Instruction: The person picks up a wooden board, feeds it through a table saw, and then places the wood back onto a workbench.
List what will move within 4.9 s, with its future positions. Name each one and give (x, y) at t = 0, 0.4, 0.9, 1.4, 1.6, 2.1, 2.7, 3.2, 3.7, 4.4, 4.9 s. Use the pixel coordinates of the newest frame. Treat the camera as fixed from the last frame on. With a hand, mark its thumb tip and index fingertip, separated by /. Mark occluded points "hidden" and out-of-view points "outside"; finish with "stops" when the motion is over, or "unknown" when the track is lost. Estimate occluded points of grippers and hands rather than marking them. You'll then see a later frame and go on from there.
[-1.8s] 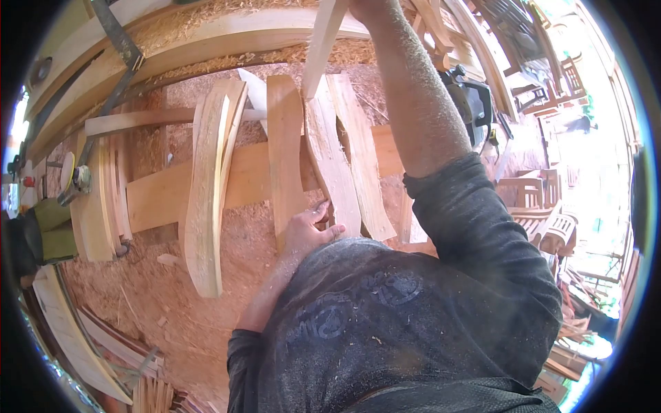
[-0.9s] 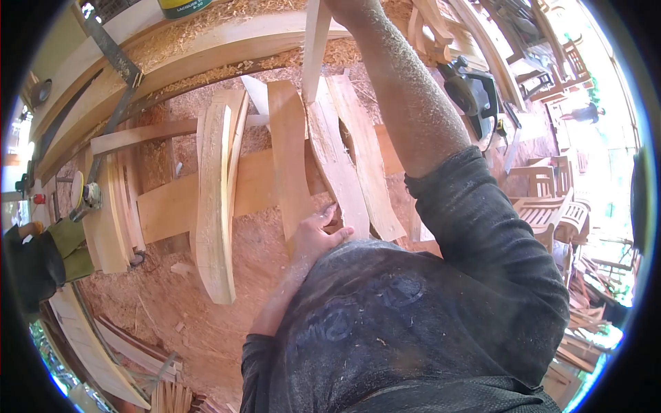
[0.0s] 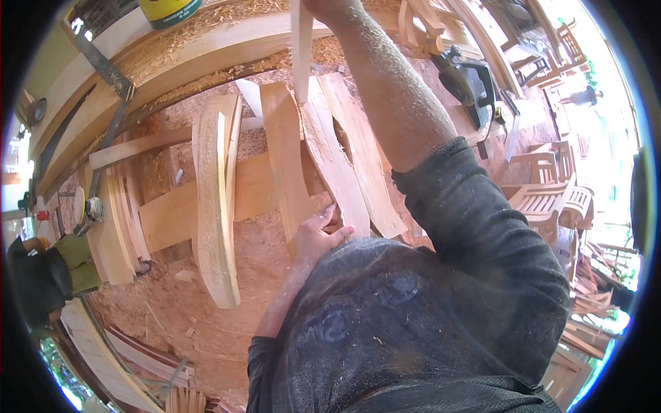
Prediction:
pale rough-edged wooden plank: (302, 31) (297, 26) (311, 30) (493, 141) (506, 169) (542, 186) (518, 110) (446, 89) (419, 68) (440, 78) (451, 145)
long yellowish wooden board: hidden hidden hidden hidden hidden (521, 59) (521, 59) (521, 59) (523, 34) (514, 38) (577, 106)
left hand: (350, 229)/(332, 205) (349, 228)/(335, 203) (350, 228)/(333, 204) (350, 231)/(332, 205) (352, 230)/(336, 205) (376, 219)/(361, 204) (497, 203)/(490, 167) (461, 196)/(434, 179) (441, 180)/(419, 169) (452, 204)/(441, 207) (435, 297)/(417, 318)
right hand: outside outside outside (492, 152)/(490, 115) (499, 198)/(502, 163) (529, 219)/(533, 195) (544, 140)/(533, 121) (449, 131)/(439, 124) (515, 70)/(516, 61) (515, 73)/(515, 59) (570, 128)/(570, 106)

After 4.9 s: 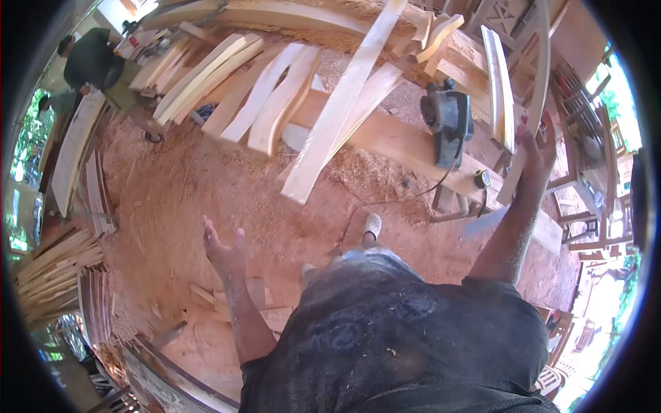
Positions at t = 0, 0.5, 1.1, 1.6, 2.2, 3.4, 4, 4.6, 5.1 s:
long yellowish wooden board: (538, 93) (318, 152) (126, 156) (63, 191) (82, 307) (106, 357) (114, 375) (118, 380) (128, 384)
left hand: (238, 234)/(203, 217) (195, 318)/(173, 317) (161, 313)/(147, 320) (116, 279)/(115, 285) (92, 325)/(93, 316) (131, 378)/(128, 374) (129, 383)/(134, 386) (133, 388)/(138, 390) (139, 391)/(143, 393)
right hand: (524, 125)/(541, 112) (288, 97)/(311, 36) (100, 132)/(106, 104) (85, 203)/(79, 190) (87, 277)/(86, 275) (79, 302)/(82, 305) (87, 332)/(89, 331) (92, 340)/(93, 336) (96, 340)/(97, 337)

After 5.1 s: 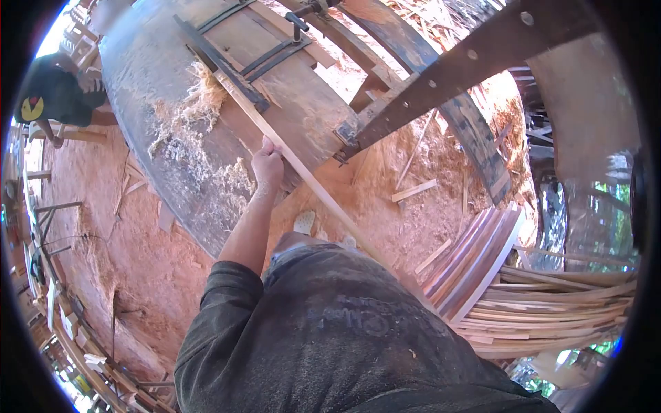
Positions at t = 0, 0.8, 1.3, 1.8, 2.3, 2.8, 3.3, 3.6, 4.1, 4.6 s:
long yellowish wooden board: (299, 168) (277, 141) (264, 127) (271, 136) (289, 155) (275, 140) (259, 121) (252, 115) (241, 102) (232, 92)
left hand: (278, 146)/(274, 139) (261, 127)/(257, 118) (247, 113)/(246, 102) (251, 114)/(247, 105) (273, 138)/(268, 130) (261, 124)/(258, 120) (242, 103)/(239, 100) (261, 124)/(255, 119) (253, 116)/(251, 113) (238, 100)/(238, 99)
right hand: (388, 275)/(393, 274) (383, 263)/(381, 260) (374, 251)/(375, 251) (356, 239)/(366, 241) (373, 259)/(375, 252) (360, 244)/(365, 246) (344, 223)/(349, 226) (334, 213)/(341, 218) (317, 194)/(329, 199) (295, 168)/(311, 169)

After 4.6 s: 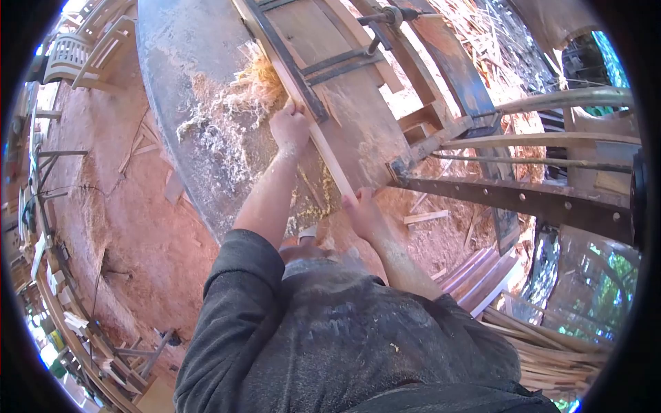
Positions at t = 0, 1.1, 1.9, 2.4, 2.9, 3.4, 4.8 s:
long yellowish wooden board: (293, 95) (292, 92) (268, 53) (303, 93) (320, 221) (355, 337) (356, 217)
left hand: (299, 106)/(297, 103) (304, 112)/(302, 112) (298, 103)/(292, 99) (273, 68)/(301, 64) (336, 279)/(350, 250) (360, 342)/(337, 337) (345, 198)/(328, 175)
right hand: (345, 197)/(357, 197) (343, 197)/(352, 203) (311, 140)/(326, 142) (369, 223)/(383, 220) (402, 298)/(410, 290) (397, 395)/(398, 400) (397, 313)/(398, 303)

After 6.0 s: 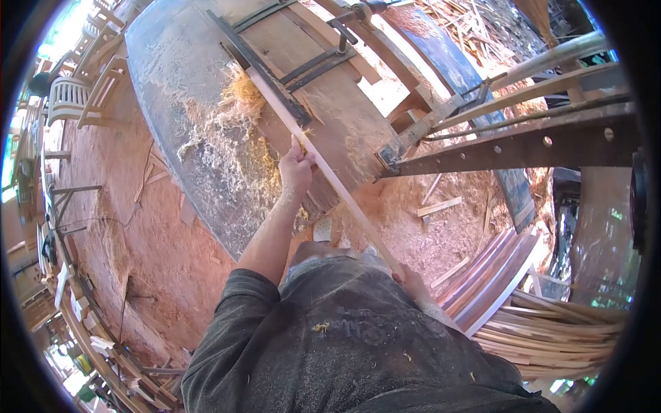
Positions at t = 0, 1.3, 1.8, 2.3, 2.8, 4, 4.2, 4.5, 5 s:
long yellowish wooden board: (318, 162) (293, 128) (286, 116) (275, 105) (291, 107) (226, 372) (206, 378) (183, 381) (121, 356)
left hand: (312, 154)/(297, 136) (305, 144)/(300, 134) (292, 130)/(294, 128) (281, 117)/(283, 115) (305, 133)/(297, 119) (214, 381)/(212, 376) (200, 383)/(198, 379) (181, 387)/(180, 384) (118, 365)/(119, 363)
right hand: (392, 273)/(396, 268) (362, 228)/(368, 224) (350, 212)/(360, 209) (339, 197)/(359, 193) (355, 217)/(361, 213) (273, 344)/(286, 335) (221, 353)/(229, 346) (194, 343)/(196, 331) (138, 306)/(134, 294)

